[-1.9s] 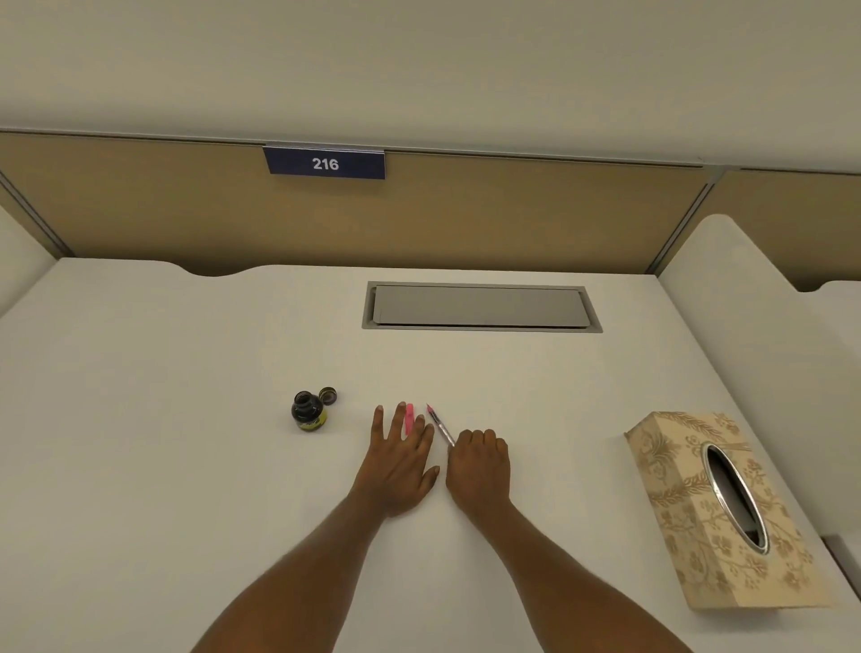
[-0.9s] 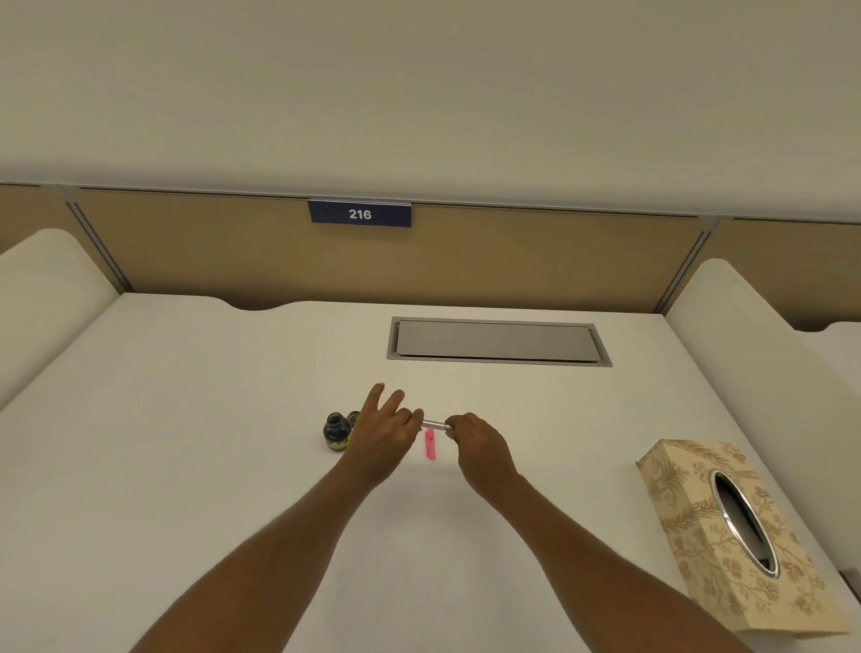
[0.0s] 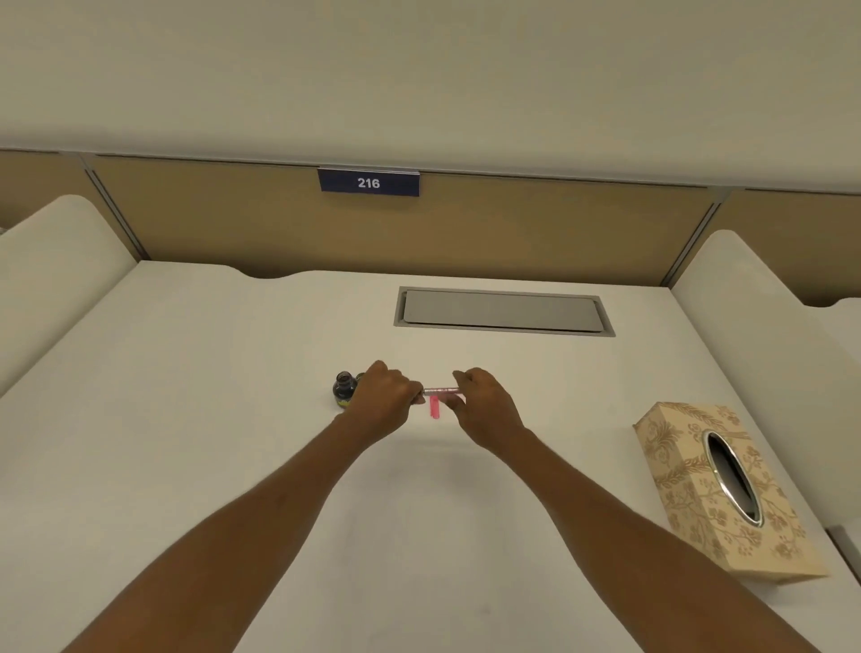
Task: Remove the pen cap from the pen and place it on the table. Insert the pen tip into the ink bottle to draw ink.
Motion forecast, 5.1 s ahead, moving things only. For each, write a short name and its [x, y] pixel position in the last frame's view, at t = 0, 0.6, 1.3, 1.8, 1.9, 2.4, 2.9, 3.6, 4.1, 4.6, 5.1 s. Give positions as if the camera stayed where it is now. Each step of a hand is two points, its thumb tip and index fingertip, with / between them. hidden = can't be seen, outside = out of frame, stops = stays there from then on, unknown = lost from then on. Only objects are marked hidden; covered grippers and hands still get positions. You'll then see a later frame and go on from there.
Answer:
fountain pen with pink tip and red converter: [428, 392] [427, 392] [430, 387] [419, 396] [415, 393] [400, 379] [391, 373] [391, 362] [384, 370] [380, 372] [374, 373]
clear patterned pen barrel: [449, 390] [449, 389] [456, 387] [447, 398] [440, 395] [422, 382] [417, 376] [434, 370] [458, 398] [466, 418] [464, 419]
left hand: [410, 402]/[403, 408] [407, 393]/[401, 401] [413, 383]/[406, 392] [407, 388]/[404, 389] [401, 384]/[400, 384] [383, 369]/[385, 371] [377, 363]/[376, 368] [375, 352]/[373, 359] [365, 358]/[363, 366] [361, 361]/[361, 368] [355, 363]/[356, 368]
right hand: [446, 395]/[458, 382] [435, 404]/[448, 379] [444, 390]/[451, 375] [433, 413]/[446, 383] [432, 398]/[439, 388] [410, 385]/[418, 382] [405, 377]/[416, 382] [428, 376]/[436, 375] [460, 401]/[465, 403] [466, 431]/[473, 435] [460, 429]/[469, 426]

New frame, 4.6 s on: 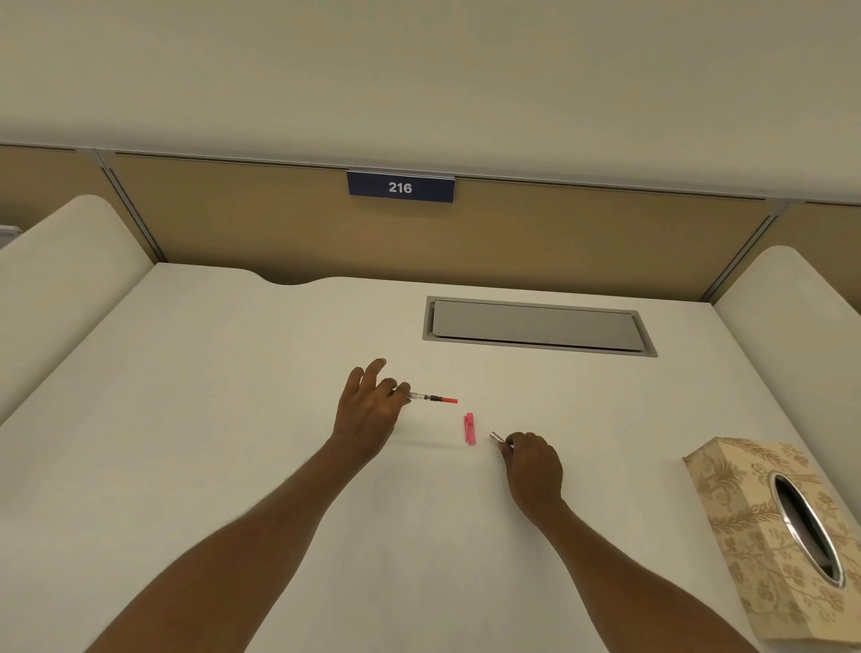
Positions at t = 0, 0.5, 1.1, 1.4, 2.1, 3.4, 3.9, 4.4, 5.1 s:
fountain pen with pink tip and red converter: [417, 396] [411, 396] [403, 395] [397, 393] [382, 389] stops
left hand: [399, 384]/[397, 390] [391, 385]/[390, 389] [383, 398]/[387, 387] [385, 401]/[367, 386] [383, 402]/[372, 398] stops
right hand: [503, 457]/[512, 462] [498, 454]/[508, 452] [422, 390]/[418, 390] [411, 384]/[409, 389] [381, 370]/[383, 372] [379, 367]/[385, 373] [390, 365]/[382, 367] [382, 364]/[385, 368] [378, 361]/[391, 367]

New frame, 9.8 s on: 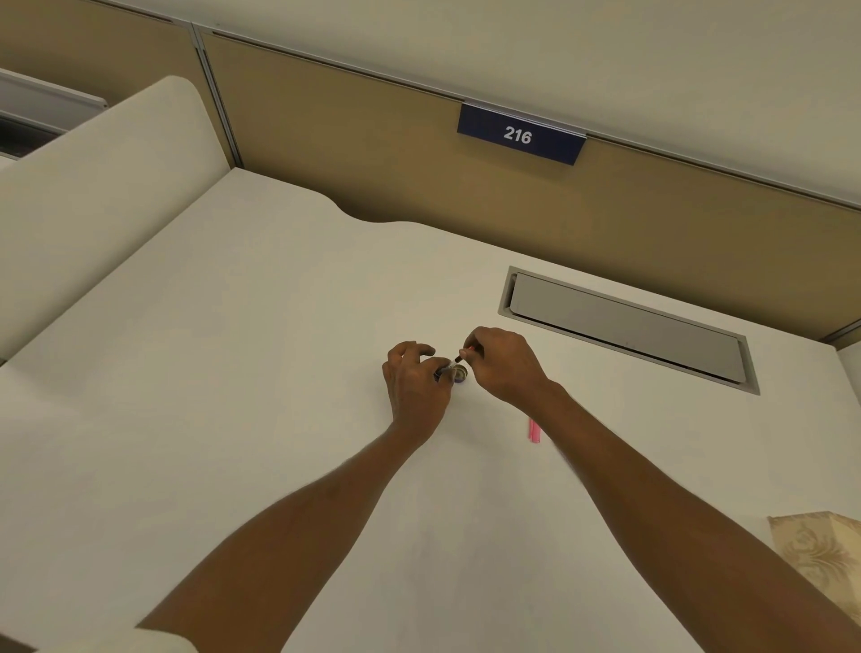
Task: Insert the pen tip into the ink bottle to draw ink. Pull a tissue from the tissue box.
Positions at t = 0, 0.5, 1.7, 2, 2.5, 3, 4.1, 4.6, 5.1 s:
fountain pen with pink tip and red converter: [452, 365] [452, 365] [453, 361] [460, 361] [470, 361] [475, 361] [511, 381] [528, 407] [553, 421]
left hand: [447, 374]/[444, 371] [448, 374]/[445, 371] [454, 374]/[448, 362] [460, 380]/[440, 359] [462, 380]/[442, 357] [465, 380]/[442, 354] [502, 360]/[494, 396] [530, 392]/[535, 406] [557, 406]/[558, 424]
right hand: [465, 349]/[469, 351] [464, 347]/[469, 352] [467, 346]/[468, 350] [476, 346]/[477, 352] [492, 351]/[490, 354] [501, 355]/[498, 356] [531, 395]/[529, 391] [529, 434]/[535, 418] [562, 448]/[564, 438]

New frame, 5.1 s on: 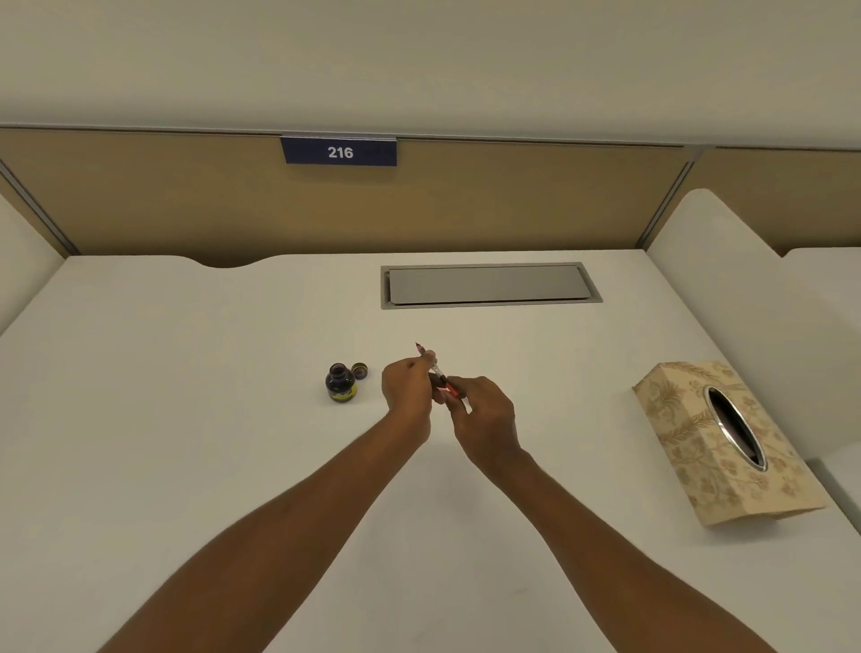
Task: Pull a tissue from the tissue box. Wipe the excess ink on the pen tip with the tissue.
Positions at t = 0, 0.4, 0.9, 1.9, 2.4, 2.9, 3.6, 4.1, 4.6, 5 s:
fountain pen with pink tip and red converter: [435, 370] [474, 369] [538, 394] [591, 398] [596, 402] [594, 401] [592, 389] [537, 366] [493, 358] [487, 356]
white tissue: hidden hidden hidden hidden hidden [727, 417] [669, 386] [568, 373] [516, 347] [494, 342]
left hand: [434, 357]/[440, 372] [473, 352]/[480, 362] [539, 375]/[542, 386] [597, 379]/[596, 391] [604, 383]/[605, 393] [602, 383]/[603, 390] [600, 373]/[602, 382] [545, 361]/[542, 360] [501, 356]/[499, 355] [492, 359]/[489, 354]
right hand: [447, 388]/[449, 381] [492, 394]/[501, 380] [634, 396]/[623, 385] [740, 428]/[731, 435] [741, 425]/[731, 433] [752, 426]/[748, 422] [682, 379]/[676, 374] [582, 350]/[552, 352] [520, 342]/[501, 337] [505, 352]/[487, 345]

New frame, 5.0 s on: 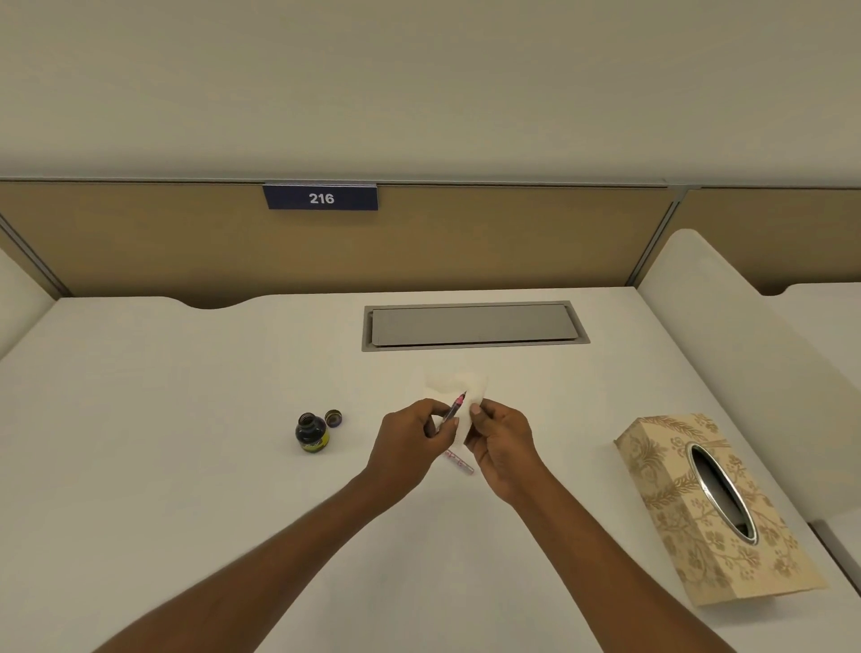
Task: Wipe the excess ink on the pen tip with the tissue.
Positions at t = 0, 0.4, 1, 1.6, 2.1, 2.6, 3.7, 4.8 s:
fountain pen with pink tip and red converter: [449, 413] [448, 417] [437, 421] [451, 441] [446, 426] [455, 421] [448, 417] [440, 415]
white tissue: [460, 396] [469, 413] [463, 420] [477, 438] [470, 426] [461, 411] [456, 402] [448, 397]
left hand: [454, 416]/[452, 411] [453, 418]/[451, 412] [456, 426]/[441, 387] [472, 455]/[447, 391] [465, 448]/[442, 397] [449, 420]/[415, 381] [425, 435]/[424, 444] [421, 421]/[423, 441]
right hand: [471, 407]/[454, 399] [464, 404]/[449, 411] [466, 398]/[460, 415] [490, 393]/[458, 402] [466, 414]/[449, 411] [467, 388]/[456, 389] [483, 383]/[467, 375] [465, 388]/[456, 385]

